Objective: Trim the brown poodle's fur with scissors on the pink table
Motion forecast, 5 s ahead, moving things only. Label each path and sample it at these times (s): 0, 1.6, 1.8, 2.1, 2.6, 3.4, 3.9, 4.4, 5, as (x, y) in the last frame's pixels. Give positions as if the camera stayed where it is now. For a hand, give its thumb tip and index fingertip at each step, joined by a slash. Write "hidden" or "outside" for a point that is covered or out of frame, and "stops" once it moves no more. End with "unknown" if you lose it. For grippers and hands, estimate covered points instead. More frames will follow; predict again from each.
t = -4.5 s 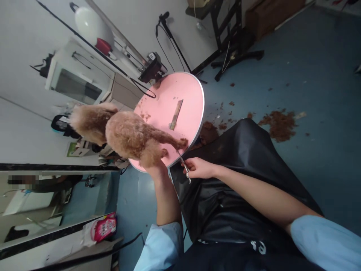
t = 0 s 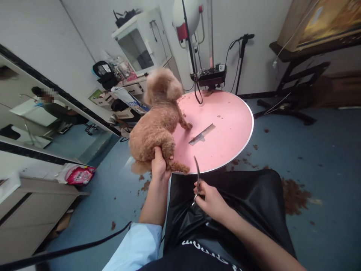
silver grooming scissors: (198, 178) (190, 183) (190, 184) (189, 188) (190, 187) (192, 191) (193, 191) (196, 181) (186, 174)
right hand: (197, 195)/(193, 186) (194, 196)/(189, 186) (194, 199)/(188, 190) (193, 204)/(188, 197) (197, 200)/(191, 190) (195, 207)/(188, 197) (193, 208)/(188, 197) (201, 200)/(194, 191) (196, 185)/(190, 185)

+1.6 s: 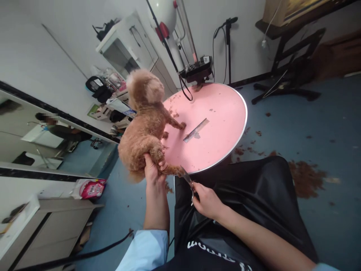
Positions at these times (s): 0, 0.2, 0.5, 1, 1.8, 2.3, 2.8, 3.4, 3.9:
silver grooming scissors: (190, 184) (191, 184) (190, 188) (192, 187) (193, 191) (195, 191) (196, 180) (184, 175) (175, 177)
right hand: (196, 196)/(189, 187) (196, 199)/(189, 191) (196, 205)/(189, 198) (200, 200)/(192, 190) (198, 208)/(190, 198) (196, 209)/(190, 198) (203, 199)/(195, 191) (195, 185)/(189, 186) (183, 193)/(176, 187)

